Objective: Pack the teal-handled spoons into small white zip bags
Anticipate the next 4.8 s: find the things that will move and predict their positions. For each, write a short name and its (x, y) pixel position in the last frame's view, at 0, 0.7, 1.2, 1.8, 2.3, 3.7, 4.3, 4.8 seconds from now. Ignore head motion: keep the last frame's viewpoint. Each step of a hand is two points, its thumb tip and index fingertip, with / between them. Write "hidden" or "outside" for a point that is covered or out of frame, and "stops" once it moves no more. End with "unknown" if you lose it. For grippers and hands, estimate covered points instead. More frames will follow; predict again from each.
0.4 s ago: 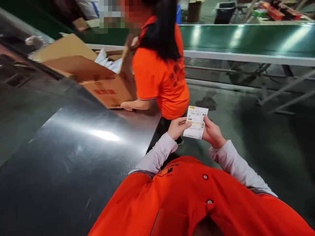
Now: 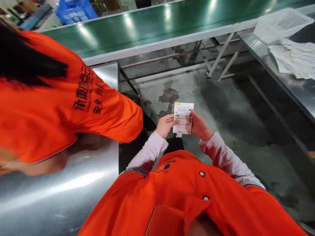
stack of white shipping labels: (183, 118) (170, 81) (167, 78) (167, 80) (177, 80) (179, 99) (176, 102) (157, 107)
small white zip bag: hidden hidden hidden hidden hidden (151, 85) (161, 91) (163, 91)
left hand: (181, 121)/(181, 115) (165, 77)/(168, 82) (162, 77)/(163, 80) (162, 78)/(165, 81) (170, 81)/(173, 82) (151, 92)/(149, 91) (159, 97)/(160, 96) (156, 103)/(153, 104)
right hand: (188, 109)/(178, 110) (172, 72)/(170, 76) (168, 70)/(165, 74) (168, 72)/(166, 76) (179, 81)/(177, 81) (178, 97)/(178, 97) (176, 98)/(178, 99) (168, 97)/(168, 92)

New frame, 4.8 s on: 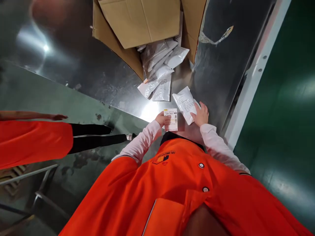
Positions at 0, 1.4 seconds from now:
stack of white shipping labels: (171, 119) (209, 147)
small white zip bag: (186, 105) (198, 119)
left hand: (172, 115)/(169, 113) (216, 152)/(208, 149)
right hand: (188, 114)/(191, 107) (211, 135)/(203, 135)

